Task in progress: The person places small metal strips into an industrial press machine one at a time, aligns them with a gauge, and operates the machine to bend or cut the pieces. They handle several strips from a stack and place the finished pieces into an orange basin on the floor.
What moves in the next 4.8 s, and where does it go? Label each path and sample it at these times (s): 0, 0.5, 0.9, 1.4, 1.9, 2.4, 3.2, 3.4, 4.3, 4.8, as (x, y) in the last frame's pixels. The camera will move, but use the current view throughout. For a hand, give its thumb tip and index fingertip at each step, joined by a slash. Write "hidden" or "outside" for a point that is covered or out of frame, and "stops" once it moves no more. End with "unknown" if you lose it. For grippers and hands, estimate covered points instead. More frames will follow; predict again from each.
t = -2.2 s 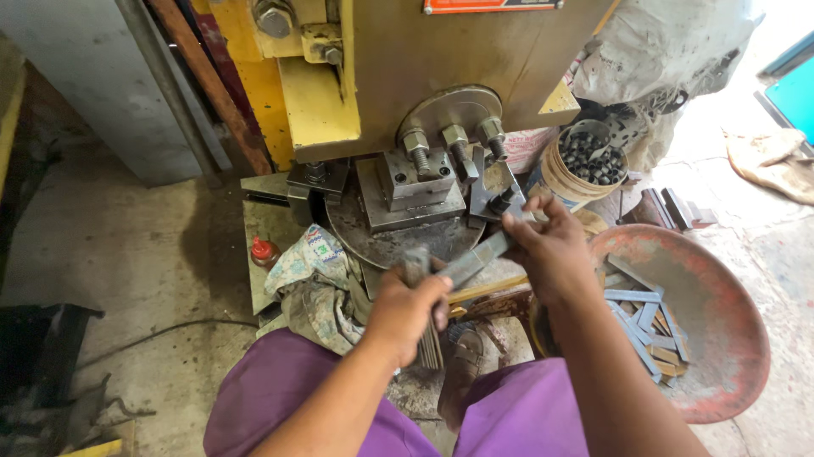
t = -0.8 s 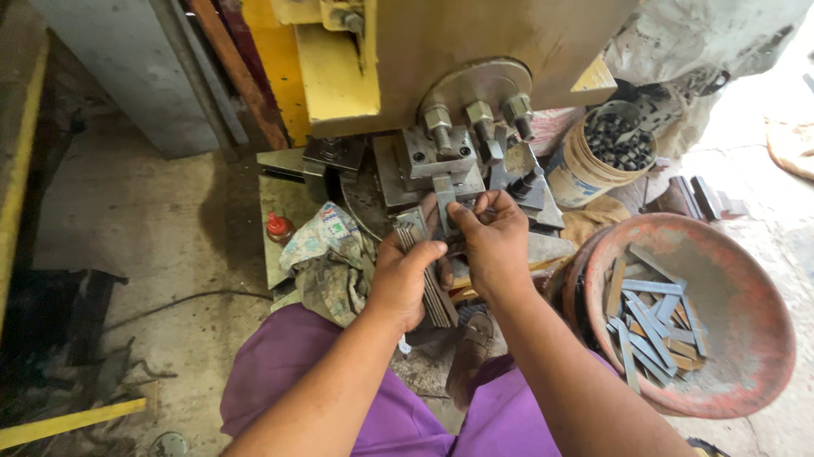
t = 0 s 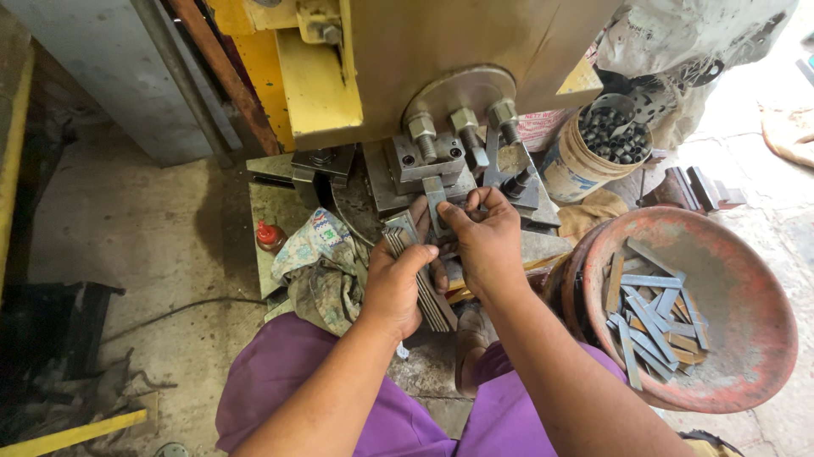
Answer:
stack of metal strips: (418, 273) (414, 272) (414, 268) (433, 284) (432, 287) (416, 277) (417, 276) (419, 276) (426, 272) (428, 296)
dark brown metal strip: hidden hidden hidden hidden hidden (448, 227) (442, 216) (442, 217) (443, 218) (493, 248)
left hand: (432, 249)/(431, 199) (423, 236)/(422, 204) (414, 246)/(413, 210) (434, 265)/(438, 229) (439, 267)/(441, 239) (433, 253)/(432, 225) (441, 252)/(434, 233) (442, 253)/(435, 232) (449, 235)/(443, 225) (464, 281)/(465, 260)
right hand: (444, 204)/(469, 207) (452, 204)/(477, 199) (467, 229)/(494, 223) outside (476, 330)/(501, 304) (474, 260)/(501, 254) (454, 215)/(480, 213) (453, 217)/(480, 216) (479, 209)/(495, 207) (537, 197)/(562, 191)

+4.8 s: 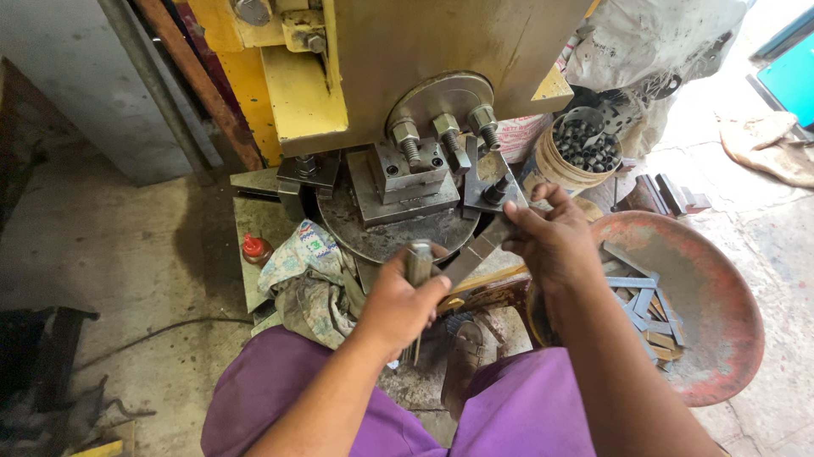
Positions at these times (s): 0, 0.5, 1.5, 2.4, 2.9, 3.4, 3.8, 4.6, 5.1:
stack of metal strips: (415, 300) (398, 274) (405, 279) (398, 271) (413, 278) (419, 279) (398, 270) (406, 269) (408, 270)
dark brown metal strip: (476, 251) (433, 228) (425, 219) (430, 215) (638, 380) hidden hidden hidden hidden
left hand: (449, 283)/(449, 263) (387, 227)/(394, 223) (420, 243)/(414, 220) (399, 254)/(398, 217) (413, 261)/(411, 228) (423, 261)/(426, 240) (407, 243)/(406, 225) (410, 249)/(409, 227) (412, 249)/(413, 229)
right hand: (514, 201)/(538, 194) (455, 258)/(470, 248) (430, 217)/(454, 214) (437, 214)/(461, 203) (649, 380)/(659, 368) (515, 338)/(527, 308) (452, 256)/(473, 251) (434, 213)/(465, 221) (433, 213)/(463, 220)

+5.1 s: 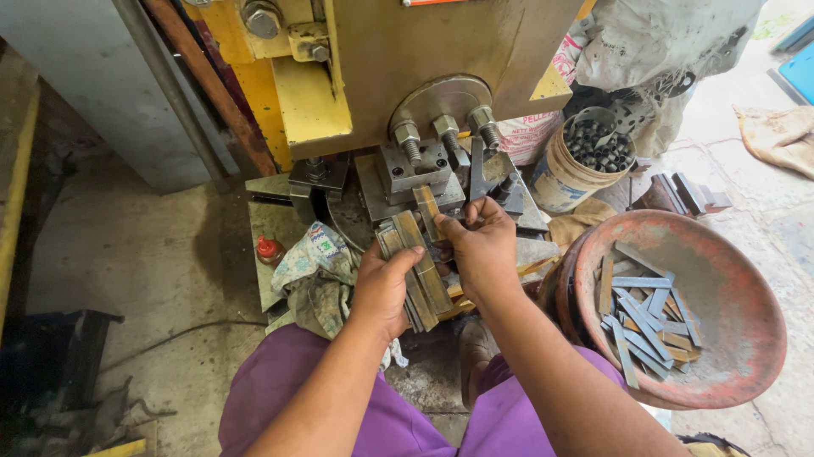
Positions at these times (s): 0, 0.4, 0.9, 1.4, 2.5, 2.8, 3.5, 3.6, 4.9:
stack of metal strips: (415, 270) (414, 269) (422, 270) (444, 314) (413, 276) (410, 273) (415, 269) (413, 267) (416, 283)
rusty metal strip: (434, 221) (432, 219) (432, 220) (492, 262) (429, 221) (427, 220) (431, 214) (431, 211) hidden
left hand: (418, 249)/(420, 231) (418, 248)/(419, 229) (434, 229)/(434, 237) (473, 300)/(469, 302) (424, 245)/(432, 237) (422, 244)/(428, 232) (426, 239)/(431, 227) (414, 239)/(420, 226) (422, 268)/(422, 251)
right hand: (439, 214)/(468, 220) (438, 212)/(468, 218) (463, 211)/(481, 213) (510, 206)/(524, 196) (434, 224)/(459, 211) (431, 220)/(457, 208) (436, 212)/(461, 200) (439, 209)/(461, 199) (603, 366)/(622, 344)

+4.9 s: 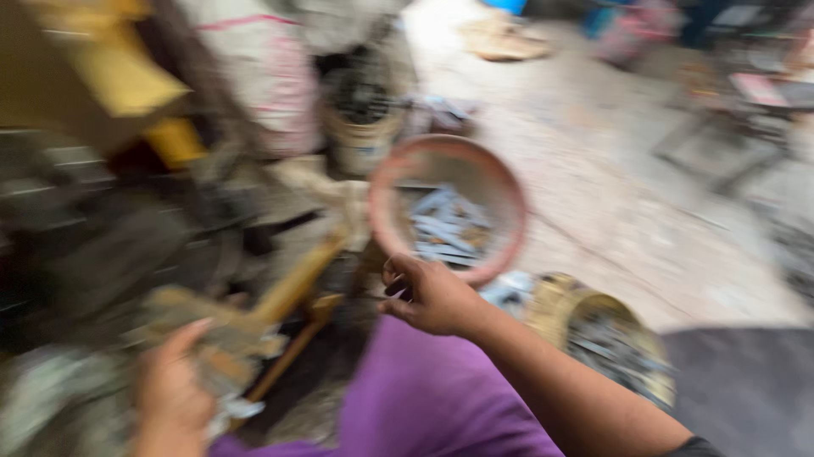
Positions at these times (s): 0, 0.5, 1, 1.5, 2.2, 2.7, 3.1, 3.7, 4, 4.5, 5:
stack of metal strips: (203, 340) (220, 341) (184, 343) (179, 345) (176, 341) (207, 348) (155, 346) (190, 336) (187, 331) (171, 333) (171, 334)
rusty metal strip: hidden (212, 287) (169, 279) (170, 278) (172, 272) (181, 277) (205, 285) (172, 277) (165, 273) (156, 275) (155, 275)
left hand: (197, 324)/(195, 306) (210, 307)/(205, 291) (182, 313)/(174, 296) (175, 318)/(162, 294) (164, 299)/(168, 292) (215, 304)/(221, 314) (141, 298)/(158, 308) (189, 295)/(192, 297) (183, 292)/(187, 289) (160, 296)/(146, 270) (157, 297)/(147, 272)
right hand: (387, 310)/(395, 281) (253, 298)/(269, 278) (192, 280)/(212, 260) (175, 270)/(200, 251) (186, 255)/(210, 245) (203, 239)/(218, 228) (251, 249)/(256, 225) (215, 286)/(233, 261) (193, 271)/(216, 253) (164, 262)/(190, 243) (160, 262)/(186, 239)

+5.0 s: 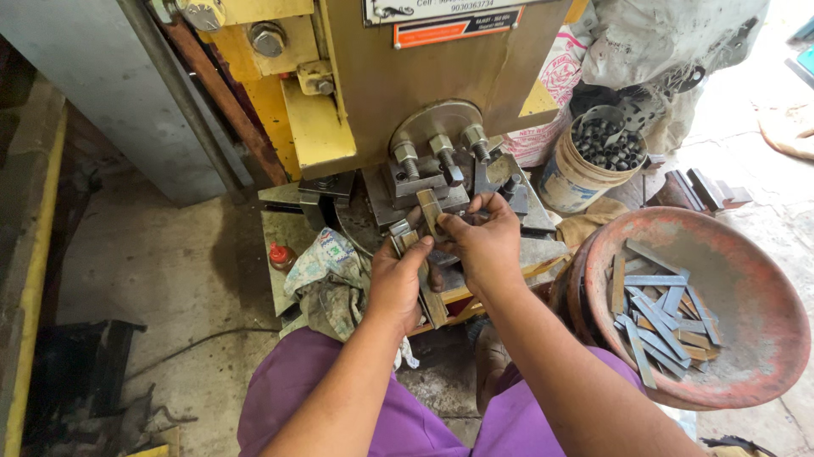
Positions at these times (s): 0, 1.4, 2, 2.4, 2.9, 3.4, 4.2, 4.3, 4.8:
stack of metal strips: (420, 274) (418, 274) (425, 277) (425, 275) (427, 278) (413, 275) (413, 275) (420, 272) (434, 309)
grey metal strip: hidden hidden (448, 237) (445, 243) (446, 232) (437, 226) (438, 223) (437, 222) (472, 250)
left hand: (429, 240)/(426, 216) (423, 258)/(421, 241) (428, 250)/(428, 242) (435, 250)/(436, 234) (438, 258)/(435, 231) (421, 253)/(421, 224) (422, 236)/(422, 239) (431, 225)/(430, 238) (473, 291)/(472, 291)
right hand: (444, 214)/(472, 206) (713, 429)/(732, 408) (472, 269)/(492, 253) (464, 269)/(485, 255) (468, 249)/(496, 257) (439, 215)/(468, 221) (465, 210)/(483, 223) (473, 204)/(487, 218) (478, 193)/(491, 194)

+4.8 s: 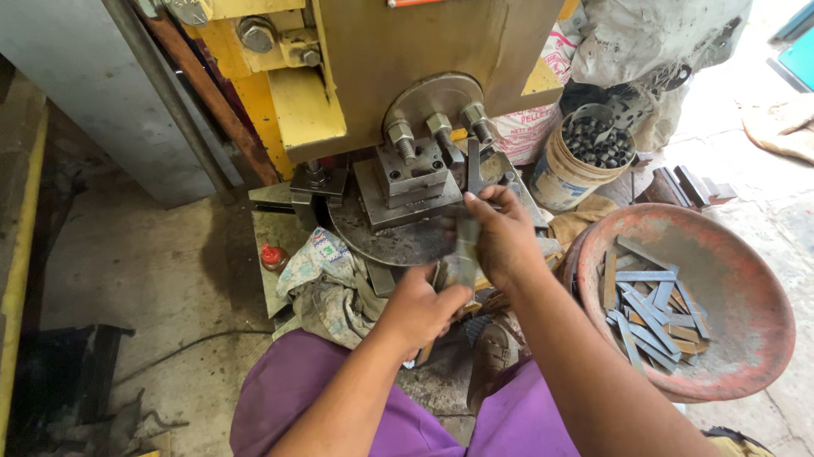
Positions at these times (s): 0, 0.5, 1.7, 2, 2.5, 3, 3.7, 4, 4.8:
stack of metal strips: (429, 311) (412, 269) (420, 274) (415, 270) (417, 273) (422, 270) (422, 264) (417, 262) (411, 265)
grey metal strip: (466, 251) (441, 232) (431, 221) (435, 216) (437, 225) hidden hidden hidden hidden
left hand: (467, 292)/(466, 292) (418, 231)/(419, 218) (429, 242)/(429, 232) (404, 242)/(410, 225) (416, 249)/(424, 243) (423, 247)/(430, 239) (426, 244)/(431, 231) (422, 246)/(427, 231) (419, 242)/(421, 230)
right hand: (471, 194)/(484, 195) (462, 254)/(479, 232) (437, 214)/(464, 201) (447, 204)/(468, 198) (450, 233)/(472, 219) (715, 416)/(744, 386) (469, 241)/(494, 239) (458, 235)/(483, 235) (437, 206)/(464, 210)

